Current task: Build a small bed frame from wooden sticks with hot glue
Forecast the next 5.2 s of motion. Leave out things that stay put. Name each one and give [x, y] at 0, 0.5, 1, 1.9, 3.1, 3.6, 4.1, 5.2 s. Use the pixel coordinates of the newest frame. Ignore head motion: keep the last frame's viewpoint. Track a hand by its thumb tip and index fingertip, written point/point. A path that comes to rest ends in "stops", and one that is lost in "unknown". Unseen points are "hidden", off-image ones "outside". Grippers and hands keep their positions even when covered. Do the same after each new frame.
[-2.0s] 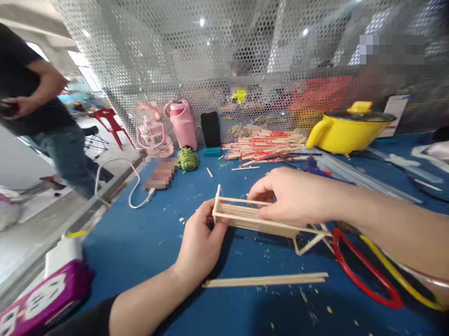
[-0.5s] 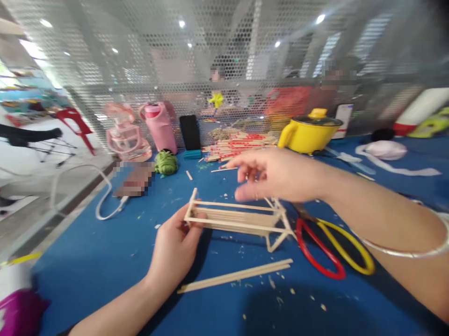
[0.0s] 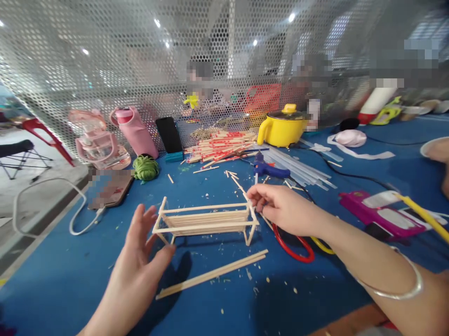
wooden stick bed frame: [206, 222] [214, 225] [208, 227] [227, 220] [207, 220] stops
left hand: [167, 237]/[142, 202] [240, 200]/[245, 178] [234, 208]/[241, 197] [230, 204]/[234, 203] [159, 152]/[154, 149] [90, 249]/[108, 219] unknown
right hand: [267, 209]/[250, 203] [253, 221]/[248, 220] [249, 214]/[241, 216] [248, 211]/[242, 216] [247, 212]/[244, 215] [245, 211]/[239, 212] [253, 206]/[245, 197] [241, 210]/[240, 203]

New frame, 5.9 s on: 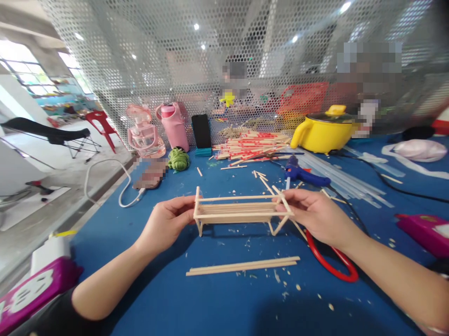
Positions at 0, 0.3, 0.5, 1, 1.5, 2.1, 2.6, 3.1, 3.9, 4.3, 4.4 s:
left hand: [203, 209]/[205, 201] [203, 211]/[202, 207] [202, 210]/[203, 206] [202, 210]/[205, 206] [202, 212]/[204, 200] [191, 203]/[189, 207] [201, 208]/[202, 205] [202, 210]/[204, 209] [201, 211]/[202, 204] [203, 217]/[205, 204] [207, 221]/[210, 216]
right hand: [275, 208]/[273, 204] [274, 206]/[274, 206] [275, 206]/[274, 207] [275, 206]/[275, 209] [280, 206]/[273, 200] [283, 197]/[276, 197] [275, 207]/[270, 204] [273, 207]/[270, 208] [291, 200]/[281, 185] [289, 192]/[294, 194] [292, 191]/[303, 191]

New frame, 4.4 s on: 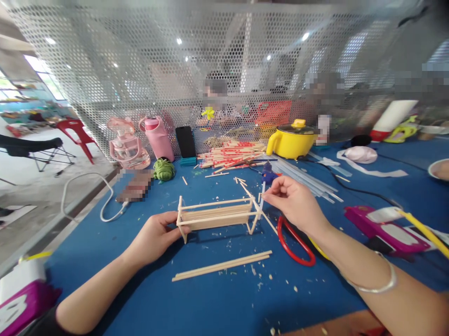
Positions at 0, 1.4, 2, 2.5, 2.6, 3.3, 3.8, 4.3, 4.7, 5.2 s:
wooden stick bed frame: [217, 217] [207, 211] stops
long wooden stick: [221, 268] [282, 197] [243, 253] [207, 260] [217, 256] [208, 262] [216, 254] [294, 200] [281, 207] [228, 202]
long wooden stick: [224, 263] [282, 194] [245, 248] [254, 217] [236, 244] [225, 245] stops
left hand: [192, 226]/[195, 222] [175, 212]/[182, 204] [157, 266]/[157, 238] [200, 257]/[203, 265] [211, 254]/[214, 260] [219, 262]/[221, 260] [231, 280]/[237, 291] [113, 255]/[113, 231] [174, 218]/[178, 204] [177, 212]/[180, 204]
right hand: [263, 194]/[272, 193] [324, 207]/[322, 209] [295, 265]/[297, 272] [301, 256]/[296, 260] [295, 270]/[289, 274] [257, 286]/[258, 295] [257, 291]/[259, 301] [350, 223]/[344, 217] [323, 214]/[321, 214] [268, 199]/[267, 201]

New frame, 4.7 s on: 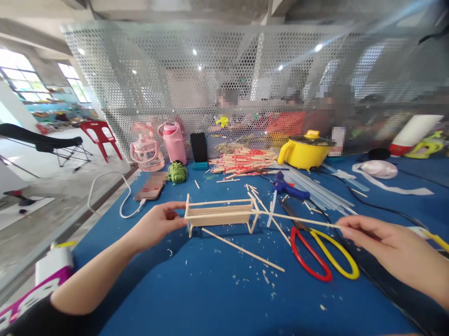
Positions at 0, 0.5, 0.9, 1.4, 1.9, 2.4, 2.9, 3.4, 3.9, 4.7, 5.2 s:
wooden stick bed frame: [220, 216] [221, 215] [222, 214] [222, 214] [220, 214] [220, 214] [223, 225] stops
long wooden stick: [295, 218] [243, 210] [231, 208] [227, 207] [226, 207] [226, 208] [334, 241] [212, 330] [275, 239] [242, 328] outside
red and yellow scissors: [311, 238] [311, 238] [311, 238] [311, 238] [311, 238] [311, 238] [311, 238] [311, 238] [321, 255] [348, 316] [338, 307]
left hand: [190, 220]/[192, 207] [194, 215]/[195, 207] [193, 211]/[195, 208] [193, 211]/[195, 209] [193, 211]/[195, 208] [193, 211]/[195, 209] [185, 239]/[182, 208] [312, 307]/[321, 320] [270, 250]/[276, 262] [288, 259]/[292, 269] [287, 269]/[295, 278]
right hand: [339, 229]/[336, 229] [281, 209]/[280, 211] [269, 205]/[267, 206] [264, 204]/[261, 205] [259, 205]/[256, 209] [259, 205]/[258, 210] [398, 256]/[392, 255] [327, 304]/[318, 297] [330, 268]/[324, 243] outside/[341, 325] outside

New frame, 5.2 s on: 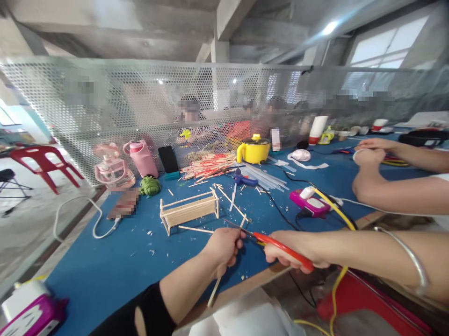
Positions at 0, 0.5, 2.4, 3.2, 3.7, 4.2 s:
long wooden stick: [217, 285] [214, 292] [242, 198] [197, 202] [192, 201] [192, 200]
red and yellow scissors: [267, 242] [266, 245] [258, 223] stops
left hand: [239, 232]/[245, 235] [247, 238]/[250, 244] [181, 212]/[184, 199] [169, 208]/[172, 205] stops
right hand: [271, 264]/[277, 257] [279, 272]/[284, 261] [264, 200]/[261, 204] [225, 194]/[222, 197] [216, 194]/[217, 197] [215, 192]/[217, 195]

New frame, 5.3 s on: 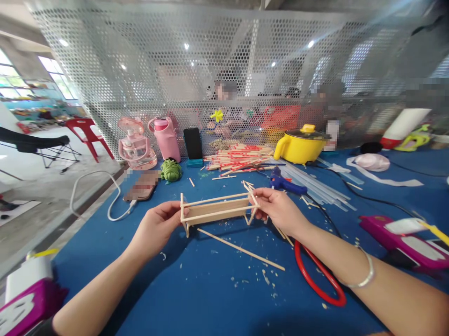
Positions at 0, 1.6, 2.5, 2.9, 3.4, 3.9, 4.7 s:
wooden stick bed frame: [217, 211] [216, 211] [218, 220] stops
long wooden stick: [217, 202] [217, 203] [358, 236] [348, 332] [316, 304] [306, 275] [328, 327]
red and yellow scissors: [317, 268] [317, 268] [317, 268] [317, 268] [320, 257] [385, 301] outside
right hand: [250, 198]/[248, 199] [253, 202]/[250, 204] [431, 257]/[428, 260] outside [328, 277]/[322, 245] [367, 315]/[338, 275] outside/[357, 331]

